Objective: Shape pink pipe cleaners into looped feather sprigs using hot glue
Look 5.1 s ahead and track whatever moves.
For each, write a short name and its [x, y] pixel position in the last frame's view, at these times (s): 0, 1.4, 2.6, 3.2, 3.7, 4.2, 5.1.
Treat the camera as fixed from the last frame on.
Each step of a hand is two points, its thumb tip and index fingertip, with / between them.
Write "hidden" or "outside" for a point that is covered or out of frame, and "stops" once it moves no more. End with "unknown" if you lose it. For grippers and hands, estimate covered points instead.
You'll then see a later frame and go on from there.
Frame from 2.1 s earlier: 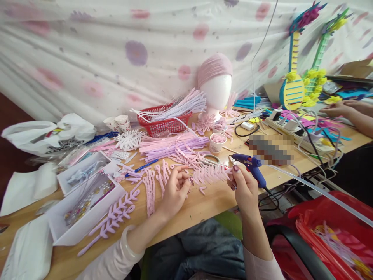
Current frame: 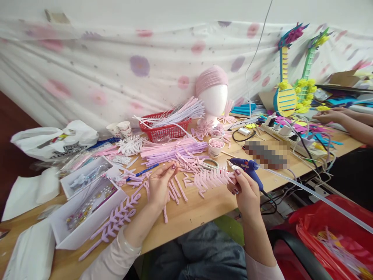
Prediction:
pink pipe cleaner feather sprig: [212, 178] [197, 163] [176, 151] [177, 152] [179, 147] [173, 148] [165, 151]
left hand: [176, 167]/[173, 164] [169, 161]/[175, 171] [164, 162]/[167, 168] [168, 165]/[168, 166] [152, 160]/[153, 160] [155, 164]/[159, 165] [169, 174]/[169, 171]
right hand: [236, 171]/[235, 184] [223, 155]/[224, 168] [195, 141]/[203, 151] [196, 142]/[204, 153] [195, 134]/[202, 145] unknown

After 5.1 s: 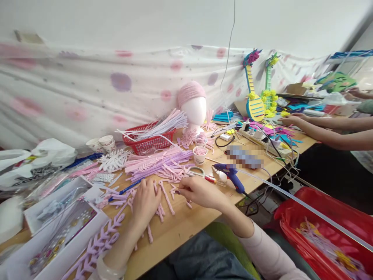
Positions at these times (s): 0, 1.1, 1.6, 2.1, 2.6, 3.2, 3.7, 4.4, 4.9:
pink looped pipe cleaner stem: [167, 198] [167, 198] [167, 198] [161, 189] [179, 199] [183, 205] [180, 203] [178, 200] [176, 200]
left hand: [156, 187]/[156, 184] [155, 184]/[156, 185] [160, 191]/[160, 194] [159, 182]/[156, 184] [176, 187]/[169, 191] [191, 196]/[191, 196] [185, 193]/[186, 202] [180, 191]/[184, 201] [180, 190]/[185, 201]
right hand: [179, 191]/[185, 197] [194, 182]/[194, 191] [208, 178]/[205, 187] [195, 188]/[194, 191] [190, 208]/[189, 211] [195, 183]/[192, 186] [182, 187]/[189, 195] [190, 179]/[183, 188] [194, 186]/[194, 186]

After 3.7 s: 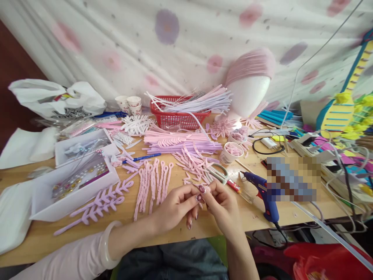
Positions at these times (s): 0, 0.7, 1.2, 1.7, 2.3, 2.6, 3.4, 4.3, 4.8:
pink looped pipe cleaner stem: [195, 205] [193, 198] [191, 199] [188, 189] [186, 185] [189, 189] [191, 191] [191, 189] [184, 183]
blue hot glue gun: [263, 188] [263, 188] [263, 188] [263, 188] [284, 208] [240, 212] [228, 207] [239, 204] [265, 186]
left hand: [204, 196]/[200, 204] [199, 191]/[198, 201] [199, 190]/[199, 203] [195, 187]/[191, 196] [191, 184]/[192, 191] [193, 185]/[191, 194] [195, 190]/[193, 197] [194, 187]/[192, 195] [188, 184]/[187, 191]
right hand: [203, 188]/[207, 199] [215, 182]/[201, 186] [217, 191]/[215, 189] [272, 202]/[284, 203] [257, 200]/[255, 200] [226, 209]/[223, 218] [217, 206]/[219, 219] [228, 203]/[228, 210] [256, 179]/[257, 188]

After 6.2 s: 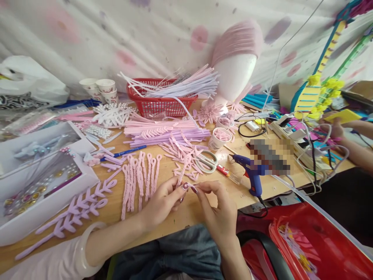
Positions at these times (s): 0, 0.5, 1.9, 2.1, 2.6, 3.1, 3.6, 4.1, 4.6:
pink looped pipe cleaner stem: [180, 180] [181, 181] [182, 177] [173, 178] [169, 176] [169, 177] [169, 175] [174, 176] [183, 185]
short bent pink pipe cleaner piece: [192, 187] [192, 188] [194, 178] [189, 182] [184, 188] [185, 189] [187, 187] [197, 179] [193, 173]
left hand: [189, 184]/[183, 194] [190, 188]/[183, 195] [185, 182]/[183, 186] [183, 177]/[179, 181] [184, 178]/[178, 184] [183, 178]/[177, 186] [183, 178]/[178, 182] [181, 175]/[181, 182] [189, 184]/[194, 196]
right hand: [198, 189]/[198, 188] [202, 190]/[213, 198] [202, 179]/[201, 183] [197, 182]/[198, 186] [190, 191]/[188, 190] [191, 192]/[191, 194] [196, 188]/[195, 190] [206, 181]/[205, 183] [205, 173]/[202, 175]

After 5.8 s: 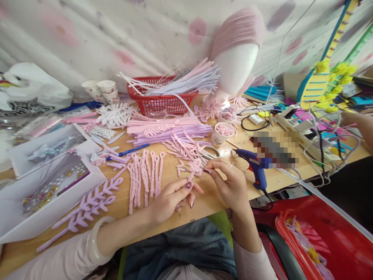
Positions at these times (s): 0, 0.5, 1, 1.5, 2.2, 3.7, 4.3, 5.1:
pink looped pipe cleaner stem: [189, 182] [189, 182] [189, 181] [187, 181] [182, 175] [184, 176] [184, 176] [179, 172]
blue hot glue gun: [255, 163] [255, 163] [255, 163] [255, 163] [254, 160] [224, 188] [224, 190] [256, 166]
short bent pink pipe cleaner piece: [196, 170] [197, 170] [196, 170] [194, 170] [184, 167] [186, 169] [186, 169] [181, 164]
left hand: [195, 183]/[201, 194] [195, 183]/[201, 194] [193, 183]/[201, 192] [191, 181]/[199, 190] [185, 172]/[189, 181] [189, 176]/[186, 185] [189, 176]/[187, 185] [186, 174]/[182, 183]
right hand: [209, 168]/[205, 171] [210, 169]/[206, 172] [206, 171]/[204, 168] [208, 171]/[204, 169] [252, 165]/[259, 166] [212, 190]/[220, 198] [213, 192]/[217, 198] [247, 167]/[245, 173]

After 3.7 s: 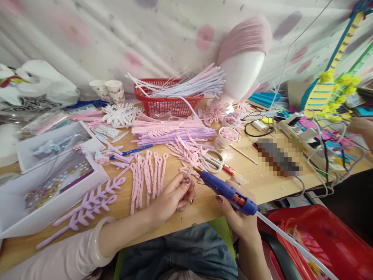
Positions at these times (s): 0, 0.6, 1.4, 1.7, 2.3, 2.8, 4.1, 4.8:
pink looped pipe cleaner stem: [188, 179] [187, 179] [183, 175] [178, 172] [179, 171] [181, 179] [180, 179] [182, 181]
blue hot glue gun: [228, 194] [229, 195] [260, 172] [258, 164] [259, 167] stops
short bent pink pipe cleaner piece: [189, 172] [189, 172] [185, 167] [179, 162] [178, 161] [183, 168] [182, 167] [186, 170]
short bent pink pipe cleaner piece: hidden hidden [195, 175] [195, 175] [198, 175] [198, 184] [200, 185] [200, 189]
left hand: [193, 179]/[190, 188] [193, 179]/[190, 188] [189, 177]/[185, 186] [185, 174]/[182, 182] [185, 174]/[182, 183] [195, 180]/[193, 184] [194, 179]/[186, 187] [196, 183]/[194, 188]
right hand: [215, 194]/[223, 203] [216, 196]/[220, 203] [251, 173]/[248, 179] [252, 165]/[251, 170] [205, 180]/[201, 182] [204, 184]/[200, 185] [211, 182]/[210, 184] [208, 184]/[206, 188]

